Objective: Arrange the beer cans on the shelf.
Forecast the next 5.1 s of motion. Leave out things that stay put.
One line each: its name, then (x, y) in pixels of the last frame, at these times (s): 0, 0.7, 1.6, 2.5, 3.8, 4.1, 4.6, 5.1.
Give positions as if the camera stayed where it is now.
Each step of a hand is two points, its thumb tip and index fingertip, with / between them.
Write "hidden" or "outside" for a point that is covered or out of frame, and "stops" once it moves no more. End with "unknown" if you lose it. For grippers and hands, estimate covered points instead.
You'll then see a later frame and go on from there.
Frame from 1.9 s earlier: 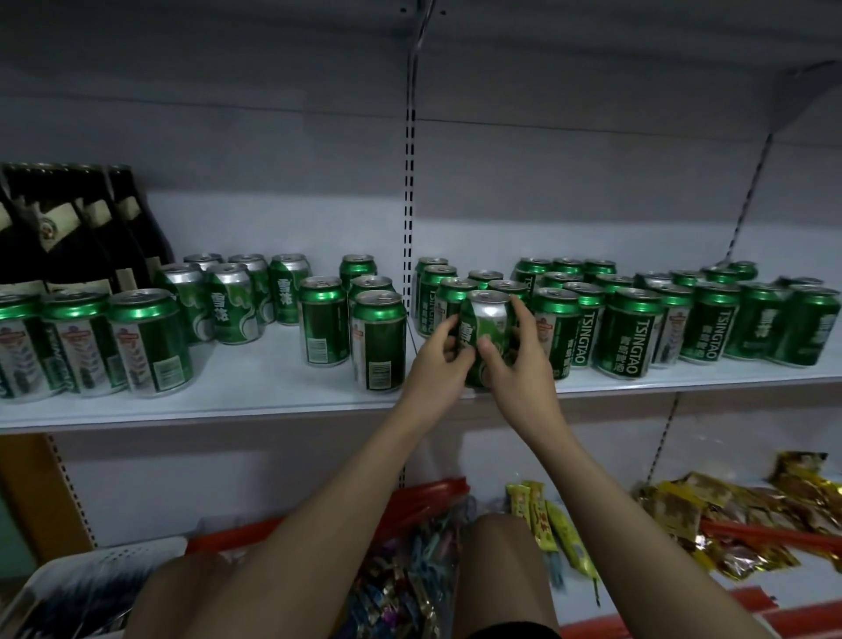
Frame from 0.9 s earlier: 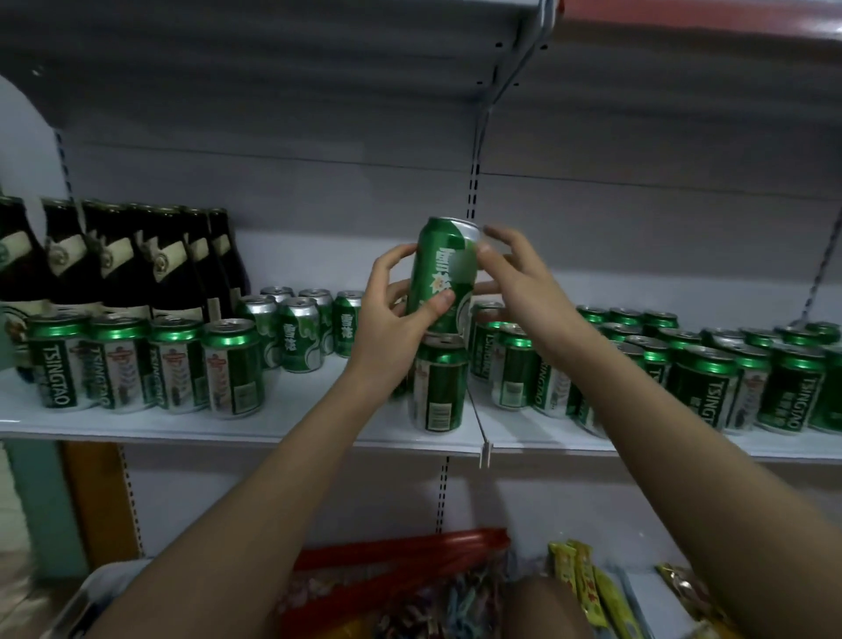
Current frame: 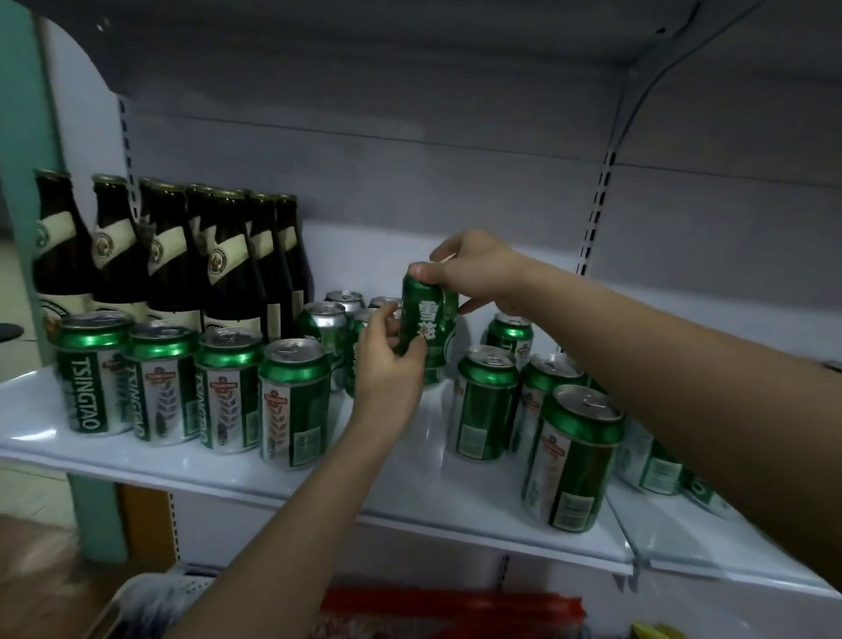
green Snow beer can with silver top: (428, 323) (419, 356) (453, 366) stops
green Tsingtao beer can: (483, 403) (483, 403) (484, 402) (394, 391) (410, 373) stops
green Tsingtao beer can: (574, 458) (574, 458) (574, 458) (574, 458) (487, 436) (402, 430) (410, 429) (419, 452)
green Tsingtao beer can: (542, 395) (542, 395) (542, 395) (542, 395) (542, 395) (542, 395) (542, 395) (554, 413)
left hand: (422, 333)/(412, 300) (416, 361)/(401, 339) (504, 407)/(475, 352) (378, 392)/(378, 333) (500, 444)/(480, 363) (412, 437)/(389, 359) (454, 404)/(447, 332) (581, 385)/(552, 336)
right hand: (409, 266)/(429, 274) (401, 325)/(430, 331) (476, 356)/(479, 361) (379, 358)/(386, 345) (494, 420)/(509, 363) (402, 415)/(429, 358) (483, 383)/(488, 349) (576, 411)/(594, 370)

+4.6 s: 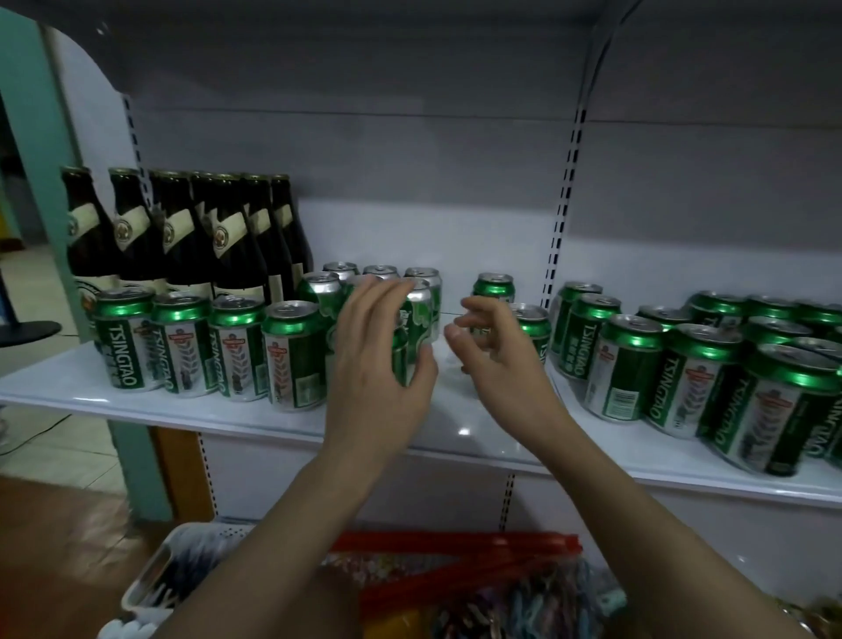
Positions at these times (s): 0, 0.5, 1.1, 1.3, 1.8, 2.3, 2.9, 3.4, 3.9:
green Tsingtao beer can: (384, 362) (380, 382) stops
green Tsingtao beer can: (529, 335) (521, 354) (478, 364) (464, 368) stops
left hand: (422, 341)/(411, 280) (543, 326)/(520, 286) (505, 351)/(485, 336) (490, 351)/(467, 335) (591, 284)/(573, 258) (780, 238)/(785, 235) outside outside outside
right hand: (448, 324)/(456, 297) (541, 350)/(561, 314) (492, 375)/(507, 327) (476, 376)/(493, 327) (553, 322)/(543, 301) outside outside outside outside

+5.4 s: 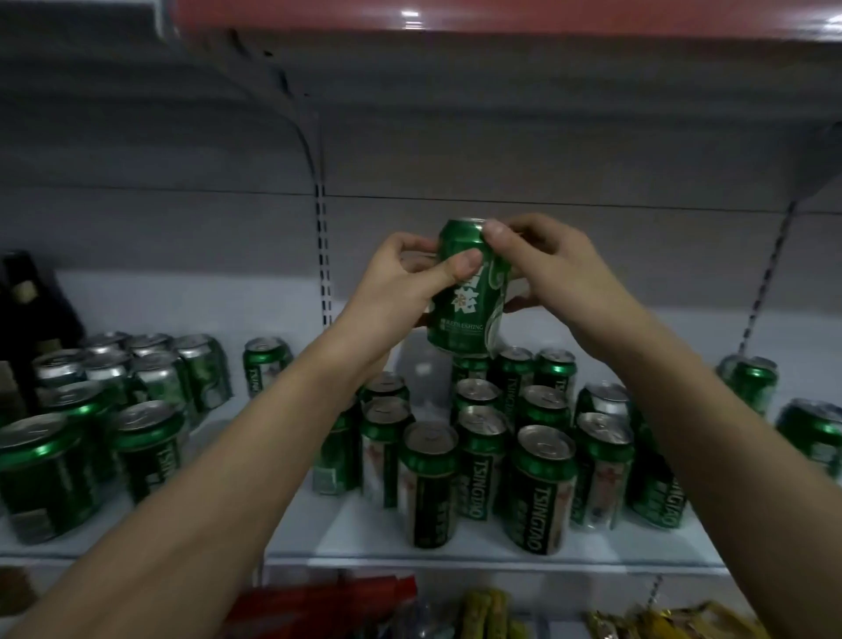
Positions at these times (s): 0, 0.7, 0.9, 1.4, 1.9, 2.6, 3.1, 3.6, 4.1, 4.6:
green Snow beer can: (468, 287) (228, 311) (216, 322) (233, 366) (236, 378) (234, 375) stops
left hand: (473, 253)/(442, 244) (227, 311)/(211, 278) (220, 324)/(212, 283) (232, 372)/(234, 331) (233, 380)/(237, 332) (272, 340)/(275, 328) (480, 373)/(483, 366) (554, 400)/(543, 368) (600, 373)/(592, 351) outside/(809, 380)
right hand: (488, 222)/(483, 232) (201, 277)/(232, 279) (191, 293)/(216, 294) (217, 349)/(243, 340) (236, 360)/(243, 338) (296, 335)/(302, 353) (494, 362)/(488, 377) (592, 389)/(597, 384) (617, 358)/(607, 355) (838, 420)/outside

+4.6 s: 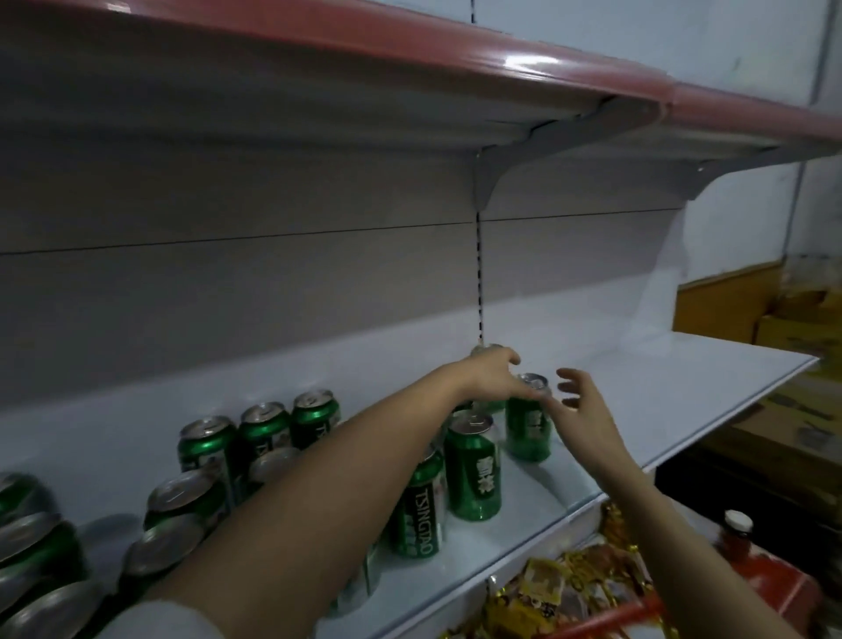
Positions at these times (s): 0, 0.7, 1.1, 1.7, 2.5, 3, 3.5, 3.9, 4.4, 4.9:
green Snow beer can with silver top: (529, 419) (531, 411) (489, 370) (263, 364) outside outside outside outside outside outside
left hand: (539, 393)/(515, 360) (542, 400)/(528, 376) (499, 360)/(481, 335) (283, 340)/(256, 293) outside outside outside outside outside outside
right hand: (537, 389)/(557, 371) (532, 424)/(543, 385) (495, 387)/(507, 336) (259, 386)/(302, 307) outside outside outside outside outside outside

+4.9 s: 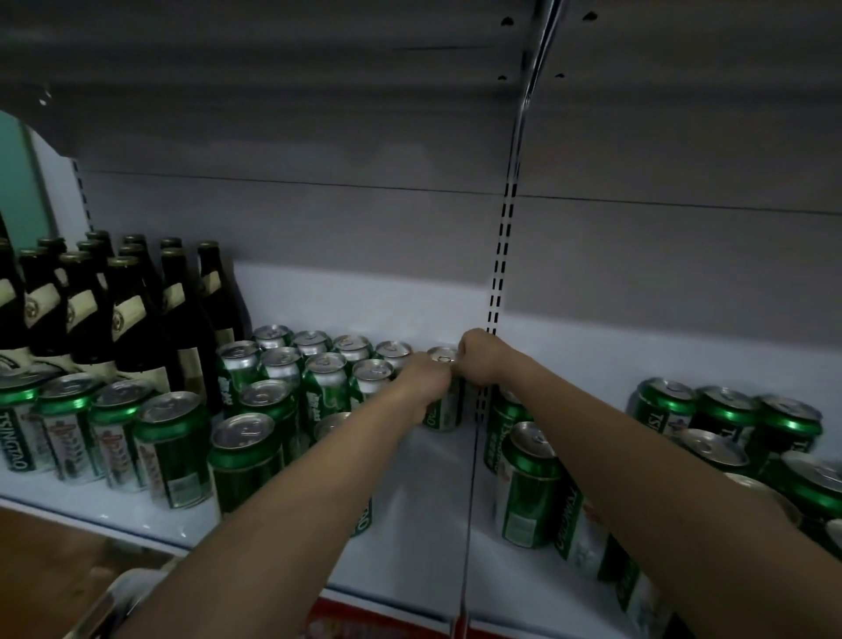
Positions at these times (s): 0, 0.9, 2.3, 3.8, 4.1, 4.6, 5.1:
green Tsingtao beer can: (443, 389) (453, 425) (424, 512) stops
green Tsingtao beer can: (583, 426) (583, 426) (583, 426) (590, 423) (608, 402) (605, 429) (609, 418)
left hand: (442, 376)/(448, 378) (477, 445)/(434, 371) (510, 401)/(528, 385) (583, 428)/(592, 404) (606, 369)/(610, 336) (597, 418)/(614, 386) (803, 401)/(813, 389)
right hand: (454, 371)/(469, 367) (454, 386)/(476, 363) (555, 475)/(531, 466) (610, 430)/(598, 417) (624, 371)/(613, 358) (772, 343)/(745, 339) outside

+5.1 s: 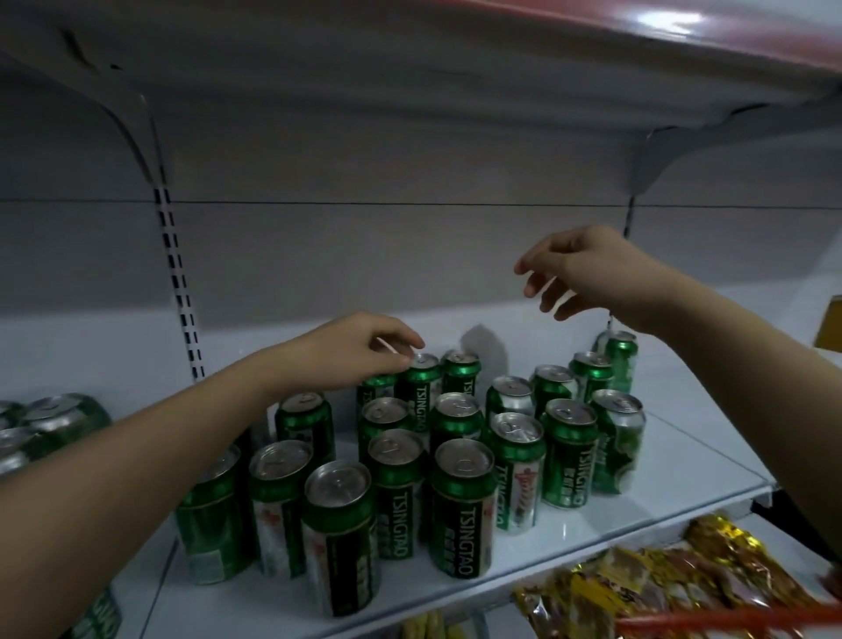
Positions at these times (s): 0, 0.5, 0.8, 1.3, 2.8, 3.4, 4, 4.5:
green Snow beer can with silver top: (510, 398) (510, 398) (513, 395) (508, 343) (85, 390) (101, 445) (71, 444) hidden
left hand: (414, 356)/(426, 344) (504, 378)/(506, 352) (512, 407)/(514, 394) (504, 308)/(494, 301) (124, 351)/(110, 338) (110, 400)/(116, 396) (132, 308)/(139, 313) (357, 277)/(358, 290)
right hand: (534, 258)/(519, 275) (580, 327)/(574, 338) (518, 397)/(531, 396) (517, 305)/(516, 295) (93, 391)/(132, 344) (121, 440)/(145, 422) (190, 302)/(192, 325) (408, 256)/(413, 279)

